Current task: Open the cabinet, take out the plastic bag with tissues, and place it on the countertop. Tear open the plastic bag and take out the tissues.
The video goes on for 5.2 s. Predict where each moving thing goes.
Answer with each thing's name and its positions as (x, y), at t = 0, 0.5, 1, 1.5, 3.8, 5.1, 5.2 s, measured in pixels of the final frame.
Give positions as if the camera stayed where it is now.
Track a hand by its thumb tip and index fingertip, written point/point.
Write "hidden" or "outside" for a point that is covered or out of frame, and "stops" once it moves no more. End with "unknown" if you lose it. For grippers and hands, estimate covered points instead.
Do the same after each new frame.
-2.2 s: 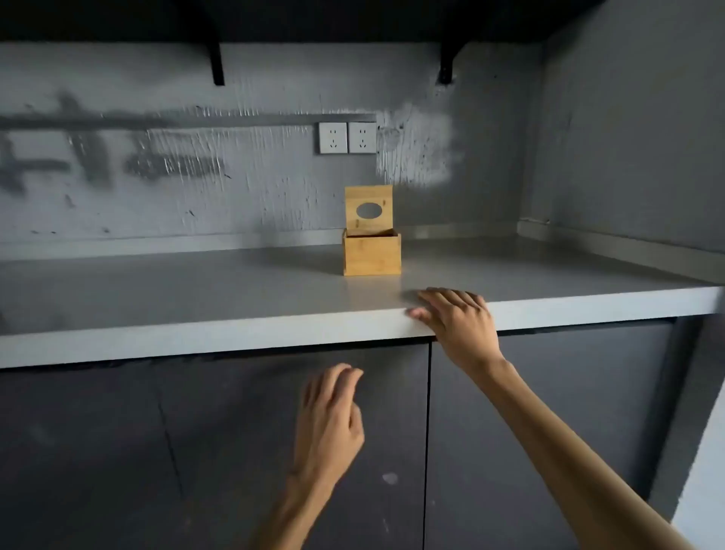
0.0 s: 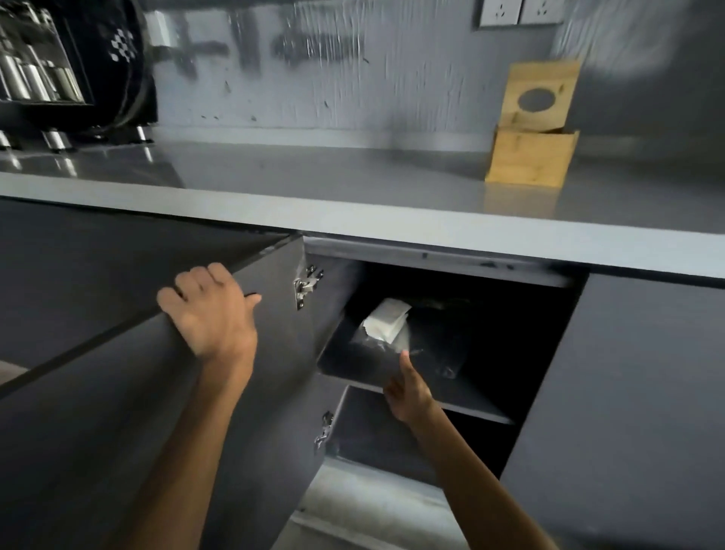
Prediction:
dark grey cabinet door: (193, 420) (201, 383) (199, 392) (176, 442) (440, 296) hidden hidden
clear plastic bag: (413, 338) (422, 345) (429, 351) (415, 388) (617, 112) outside outside
stack of white tissues: (386, 321) (387, 328) (388, 335) (376, 393) (585, 174) outside outside
left hand: (255, 301)/(210, 292) (255, 292)/(214, 296) (254, 289)/(213, 293) (232, 303)/(203, 301) (514, 200)/(446, 253) outside outside

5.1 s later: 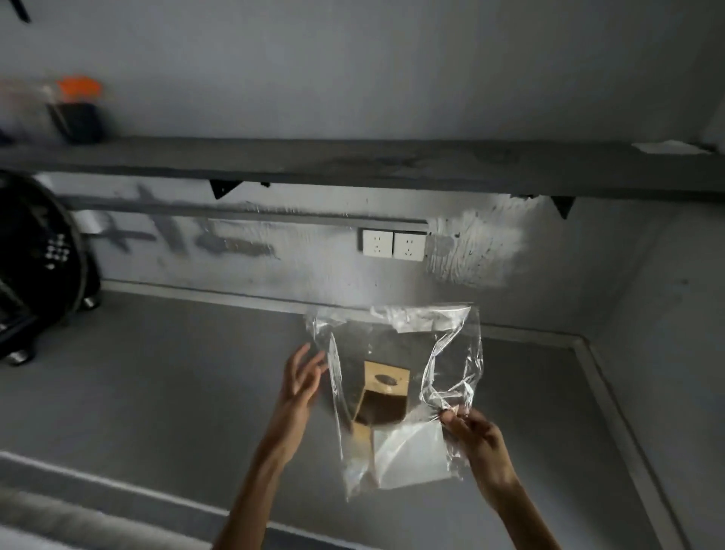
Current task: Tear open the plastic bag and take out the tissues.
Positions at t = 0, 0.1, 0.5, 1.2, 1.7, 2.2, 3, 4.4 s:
clear plastic bag: (399, 391) (397, 393) (384, 406) (353, 424) (338, 422) (339, 421) (337, 399) (336, 415)
stack of white tissues: (410, 454) (408, 455) (372, 429) (339, 446) (328, 444) (320, 445) (313, 434) (327, 429)
left hand: (319, 371)/(314, 349) (315, 345)/(311, 325) (343, 362)/(339, 363) (314, 392)/(310, 390) (308, 393)/(306, 387) (307, 382)/(304, 384) (303, 371)/(304, 366) (313, 432)/(306, 401)
right hand: (442, 418)/(439, 427) (435, 418)/(439, 435) (441, 422)/(459, 375) (419, 413)/(417, 408) (325, 391)/(333, 393) (317, 390)/(318, 391) (309, 343)/(321, 342) (354, 396)/(351, 373)

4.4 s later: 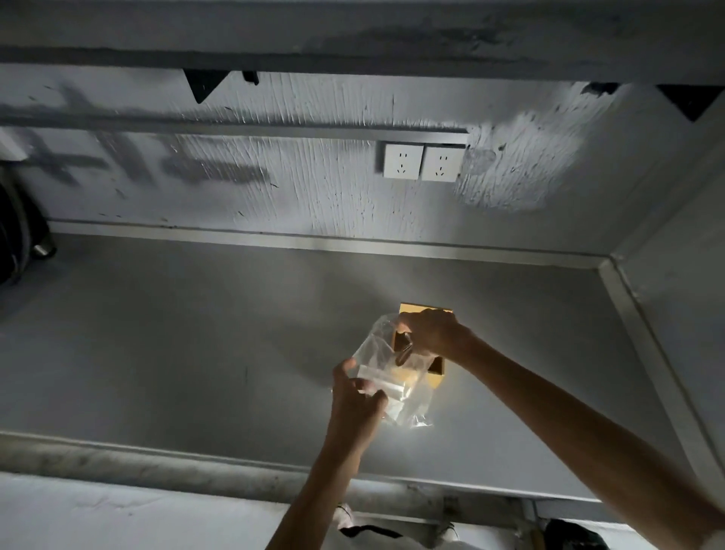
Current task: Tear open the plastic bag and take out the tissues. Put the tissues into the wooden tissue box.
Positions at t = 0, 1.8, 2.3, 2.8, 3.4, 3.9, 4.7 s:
clear plastic bag: (394, 372) (433, 416) (419, 415) (411, 444) (339, 390) (295, 349) (302, 357)
stack of white tissues: (385, 388) hidden hidden (376, 418) (410, 399) (443, 373) (452, 391)
left hand: (376, 396)/(359, 361) (395, 360)/(389, 370) (396, 367)/(389, 375) (335, 373)/(329, 366) (324, 363)/(319, 366) (274, 400)/(278, 398) (431, 365)/(429, 336)

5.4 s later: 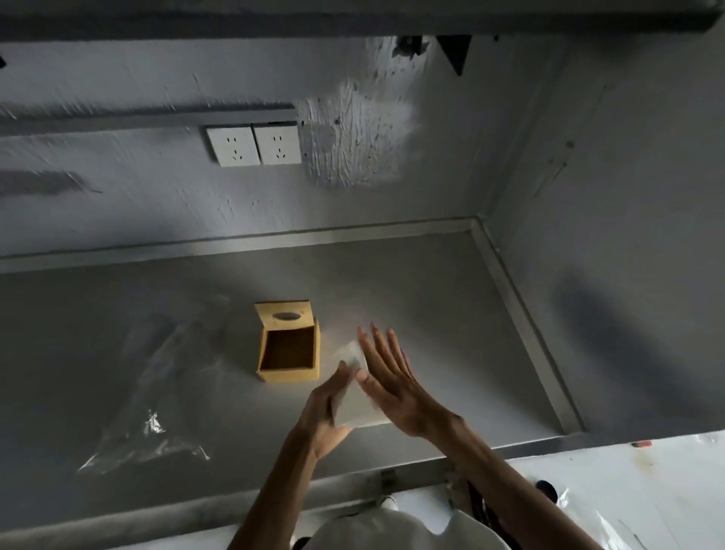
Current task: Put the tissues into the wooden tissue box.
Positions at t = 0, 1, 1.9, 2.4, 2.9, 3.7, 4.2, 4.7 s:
stack of white tissues: (357, 391) (365, 394) (364, 394) (364, 410) (355, 422) (275, 382) (280, 348) (262, 401)
wooden tissue box: (289, 346) (289, 346) (289, 346) (289, 346) (289, 346) (289, 346) (290, 352) (280, 381)
left hand: (355, 363)/(370, 358) (360, 392)/(339, 371) (354, 381)/(348, 370) (361, 362)/(357, 346) (346, 439)/(341, 407) (261, 392)/(263, 372) (262, 366)/(260, 340) (249, 427)/(254, 378)
right hand: (355, 372)/(363, 326) (383, 421)/(391, 373) (376, 416)/(370, 383) (385, 424)/(374, 396) (365, 439)/(362, 408) (287, 384)/(285, 353) (297, 349)/(290, 325) (280, 393)/(259, 379)

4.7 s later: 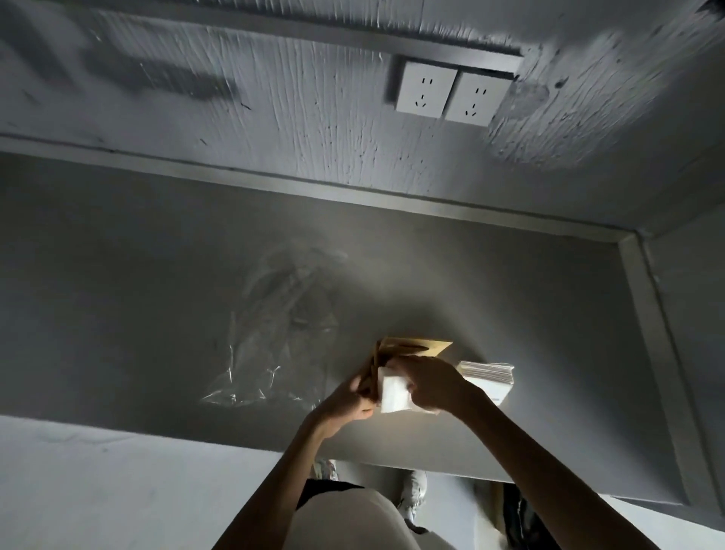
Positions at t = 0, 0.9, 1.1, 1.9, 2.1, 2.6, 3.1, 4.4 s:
stack of white tissues: (402, 392) (397, 388) (398, 390) (391, 387) (393, 387) (393, 389) (386, 380) (386, 380)
stack of white tissues: (487, 381) (487, 381) (487, 381) (487, 381) (487, 381) (487, 381) (487, 381) (519, 417)
left hand: (373, 408)/(381, 358) (374, 403)/(370, 363) (375, 403)/(374, 362) (374, 405)/(378, 358) (374, 402)/(380, 358) (375, 399)/(378, 360) (437, 449)/(446, 432) (505, 421)/(508, 396)
right hand: (411, 384)/(386, 360) (404, 379)/(390, 365) (410, 382)/(375, 363) (391, 395)/(384, 366) (389, 391)/(385, 361) (395, 397)/(384, 360) (482, 405)/(488, 345) (534, 434)/(531, 400)

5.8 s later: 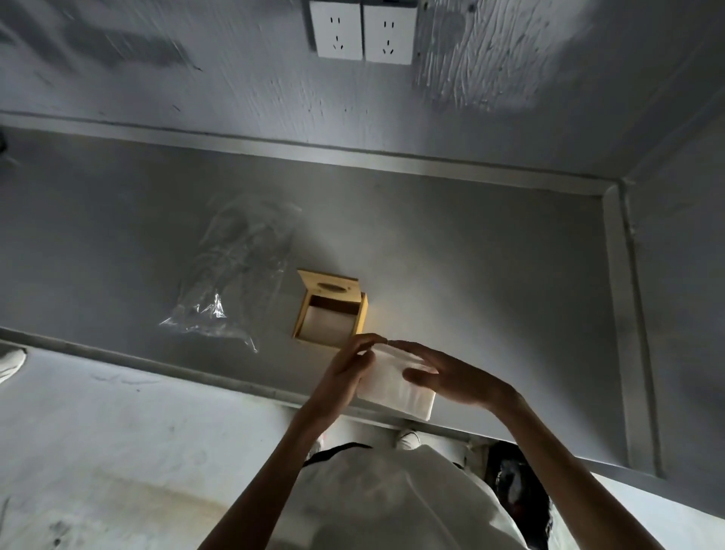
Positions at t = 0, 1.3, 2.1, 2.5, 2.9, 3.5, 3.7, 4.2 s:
stack of white tissues: (398, 381) (332, 362) (308, 347) (287, 345) (303, 342) (322, 327) stops
left hand: (373, 352)/(383, 342) (324, 353)/(344, 341) (301, 330)/(321, 321) (294, 341)/(314, 329) (297, 323)/(302, 315) (286, 335)/(299, 321) (289, 334)/(299, 321) (299, 329)/(300, 302)
right hand: (402, 371)/(388, 345) (353, 336)/(354, 330) (331, 326)/(343, 305) (293, 334)/(310, 314) (300, 343)/(309, 329) (324, 320)/(314, 302) (325, 321)/(322, 306) (324, 329)/(322, 302)

